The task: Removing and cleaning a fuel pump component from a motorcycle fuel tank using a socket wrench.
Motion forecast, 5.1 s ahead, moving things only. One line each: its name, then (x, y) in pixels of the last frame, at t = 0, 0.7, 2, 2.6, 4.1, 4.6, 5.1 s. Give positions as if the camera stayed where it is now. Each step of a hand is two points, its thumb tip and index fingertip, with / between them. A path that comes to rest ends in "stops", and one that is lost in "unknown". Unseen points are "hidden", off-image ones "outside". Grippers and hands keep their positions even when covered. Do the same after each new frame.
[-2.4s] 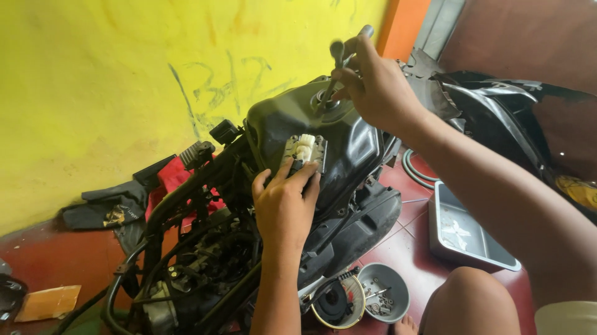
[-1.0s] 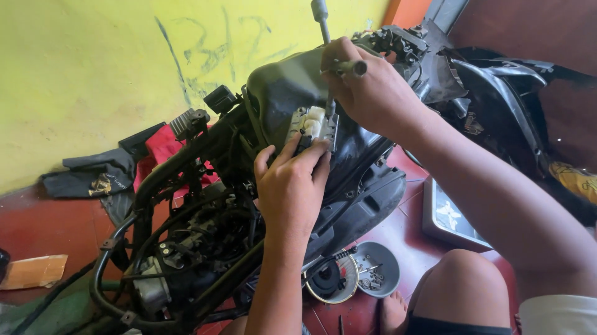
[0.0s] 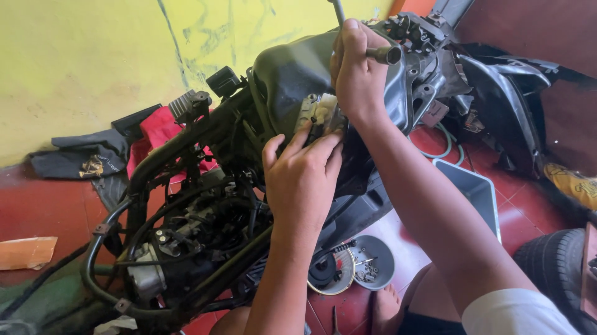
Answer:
Y-shaped socket wrench: (353, 50) (349, 35) (348, 48) (355, 50) (357, 51) (368, 49) (356, 45)
right hand: (351, 27)/(344, 63) (354, 1)/(321, 12) (345, 1)/(317, 54) (330, 11)/(350, 51) (373, 27)/(347, 47) (348, 65)/(335, 59) (366, 71)/(342, 96)

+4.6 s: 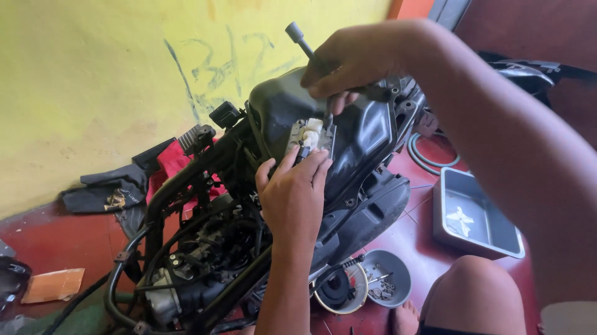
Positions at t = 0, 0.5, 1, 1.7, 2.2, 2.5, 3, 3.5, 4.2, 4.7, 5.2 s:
Y-shaped socket wrench: (331, 78) (321, 76) (371, 73) (348, 108) (349, 113) (352, 114) (349, 116) (355, 118) (337, 109) (337, 105) (334, 110)
left hand: (325, 161)/(328, 156) (325, 163)/(326, 156) (325, 163)/(326, 153) (332, 164)/(310, 133) (330, 163)/(317, 138) (329, 165)/(312, 136) (327, 165)/(315, 141) (332, 163)/(316, 150) (328, 165)/(316, 156) (327, 165)/(316, 156) (295, 154)/(282, 140)
right hand: (314, 94)/(306, 89) (333, 96)/(315, 119) (359, 63)/(382, 74) (345, 124)/(325, 123) (342, 130)/(327, 120) (335, 127)/(336, 120) (333, 134)/(351, 125) (337, 138)/(347, 129) (326, 121)/(336, 117) stops

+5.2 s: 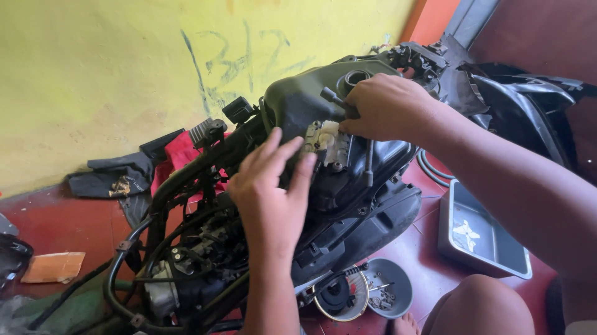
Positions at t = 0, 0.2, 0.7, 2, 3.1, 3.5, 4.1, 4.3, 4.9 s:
Y-shaped socket wrench: (354, 113) (356, 110) (357, 110) (361, 113) (359, 116) (364, 111) (362, 110) (363, 107) (366, 97)
left hand: (313, 156)/(301, 140) (274, 151)/(264, 139) (322, 162)/(310, 146) (333, 171)/(342, 162) (336, 171)/(345, 161) (350, 168)/(335, 150) (328, 155)/(326, 140) (322, 154)/(321, 142) (324, 155)/(320, 141)
right hand: (347, 125)/(359, 121) (343, 129)/(354, 118) (347, 126)/(353, 118) (346, 125)/(366, 121) (347, 123)/(364, 124) (343, 128)/(352, 121) (341, 129)/(344, 114) (339, 125)/(371, 117) (337, 117)/(362, 102)

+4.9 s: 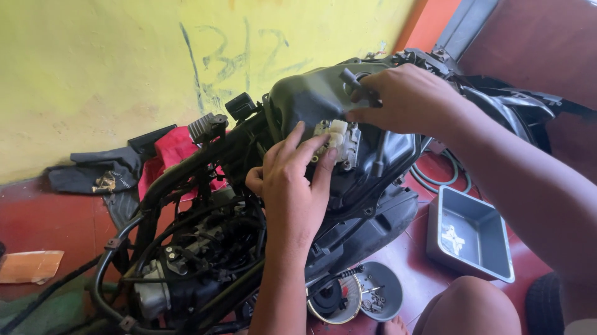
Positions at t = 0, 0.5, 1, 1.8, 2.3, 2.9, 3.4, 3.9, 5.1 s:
Y-shaped socket wrench: (375, 99) (369, 109) (375, 113) (367, 157) (361, 167) (365, 165) (366, 194) (374, 229) (376, 145)
left hand: (335, 153)/(330, 140) (334, 153)/(329, 140) (330, 149)/(323, 128) (257, 148)/(267, 126) (226, 148)/(260, 130) (244, 152)/(243, 132) (299, 172)/(310, 155) (300, 191)/(317, 174) (262, 161)/(287, 200)
right hand: (346, 117)/(370, 103) (347, 128)/(359, 121) (350, 128)/(350, 123) (341, 166)/(355, 158) (341, 174)/(351, 170) (347, 166)/(358, 170) (333, 200)/(348, 193) (342, 227)/(325, 204) (346, 181)/(358, 144)

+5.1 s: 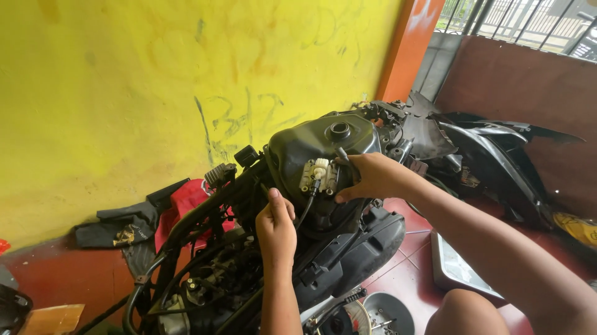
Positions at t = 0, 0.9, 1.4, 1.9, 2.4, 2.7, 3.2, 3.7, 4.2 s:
Y-shaped socket wrench: (355, 174) (363, 168) (378, 189) (377, 188) (376, 191) (375, 189) (376, 195) (378, 191) (347, 153)
metal fuel pump retaining plate: (307, 175) (307, 175) (307, 175) (308, 173) (307, 173) (304, 169) (306, 165) (294, 171) (281, 200)
metal fuel pump retaining plate: (332, 179) (333, 175) (345, 182) (347, 180) (347, 182) (345, 180) (344, 184) (344, 186) (324, 168)
left hand: (272, 191)/(292, 219) (271, 189)/(290, 218) (301, 179)/(299, 182) (305, 169)/(299, 186) (310, 165)/(300, 179) (312, 160)/(306, 173) (309, 159)/(302, 171) (288, 164)/(297, 179) (269, 199)/(283, 210)
right hand: (336, 202)/(343, 175) (339, 193)/(343, 164) (350, 207)/(354, 169) (354, 205)/(354, 167) (352, 207)/(354, 168) (350, 206)/(353, 166) (348, 211)/(354, 171) (353, 213)/(353, 175) (332, 185)/(329, 159)

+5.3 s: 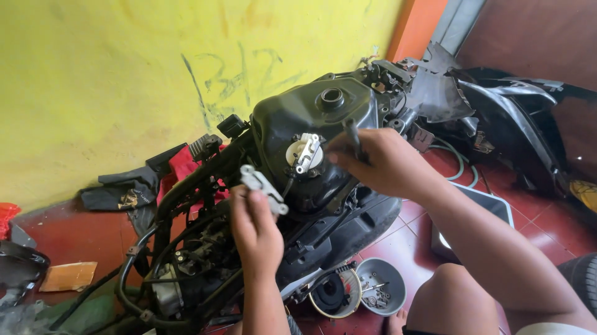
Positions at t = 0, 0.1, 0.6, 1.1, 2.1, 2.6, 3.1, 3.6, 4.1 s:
Y-shaped socket wrench: (361, 156) (368, 176) (379, 208) (362, 136) (350, 130) (321, 136) (299, 144) (295, 117) (298, 106)
metal fuel pump retaining plate: (264, 190) (296, 198) (333, 197) (325, 157) (321, 158) (317, 162) stops
metal fuel pump retaining plate: (307, 154) (307, 154) (307, 154) (307, 154) (307, 154) (302, 157) (269, 159) (274, 154) (281, 147)
left hand: (258, 195)/(267, 197) (290, 204)/(298, 204) (329, 202)/(330, 204) (318, 197)/(311, 183) (323, 194)/(322, 183) (259, 193)/(269, 179) (268, 186)/(272, 174) (264, 158)/(272, 168) (266, 148)/(279, 165)
right hand: (330, 159)/(328, 152) (335, 181)/(332, 175) (348, 209)/(348, 212) (337, 139)/(352, 157) (326, 138)/(343, 128) (307, 153)/(304, 154) (270, 155)/(274, 152) (269, 137)/(269, 128) (280, 132)/(284, 128)

